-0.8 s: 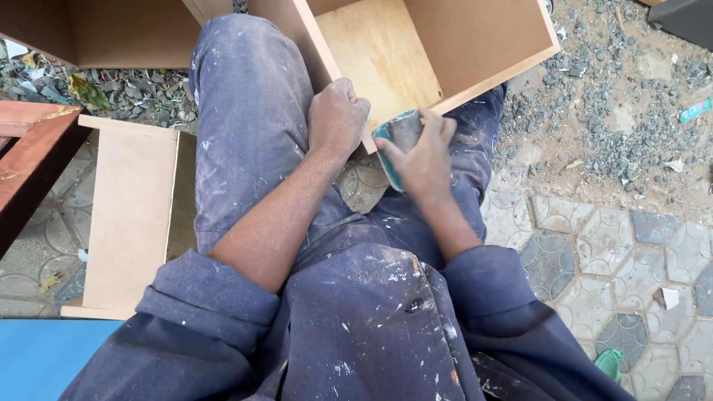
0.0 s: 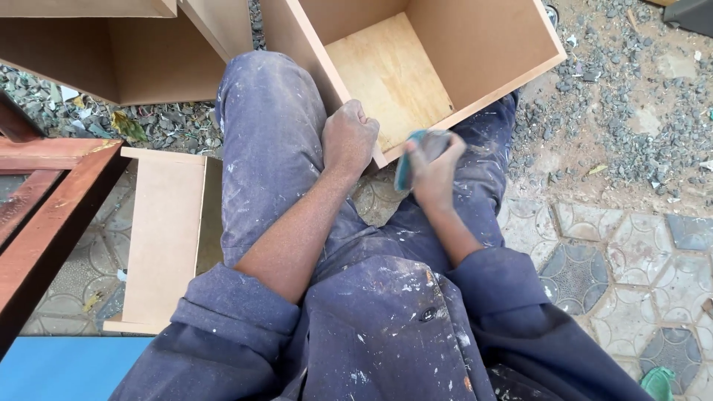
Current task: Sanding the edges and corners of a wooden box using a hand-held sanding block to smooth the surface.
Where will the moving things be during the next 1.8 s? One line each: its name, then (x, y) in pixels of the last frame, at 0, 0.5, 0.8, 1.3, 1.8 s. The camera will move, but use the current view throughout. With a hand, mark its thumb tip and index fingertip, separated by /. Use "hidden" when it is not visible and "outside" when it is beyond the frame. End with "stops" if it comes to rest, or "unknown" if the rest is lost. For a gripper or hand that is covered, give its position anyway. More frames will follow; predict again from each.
teal sanding block with sandpaper: (420, 156) (425, 152) (429, 153) (411, 166) (414, 171)
left hand: (369, 124)/(360, 132) (370, 124)/(361, 131) (369, 124)/(361, 130) (391, 119)/(375, 131) (426, 127)/(401, 143)
right hand: (404, 141)/(447, 133) (394, 153)/(445, 126) (399, 149)/(450, 131) (387, 163)/(428, 147) (396, 154)/(428, 155)

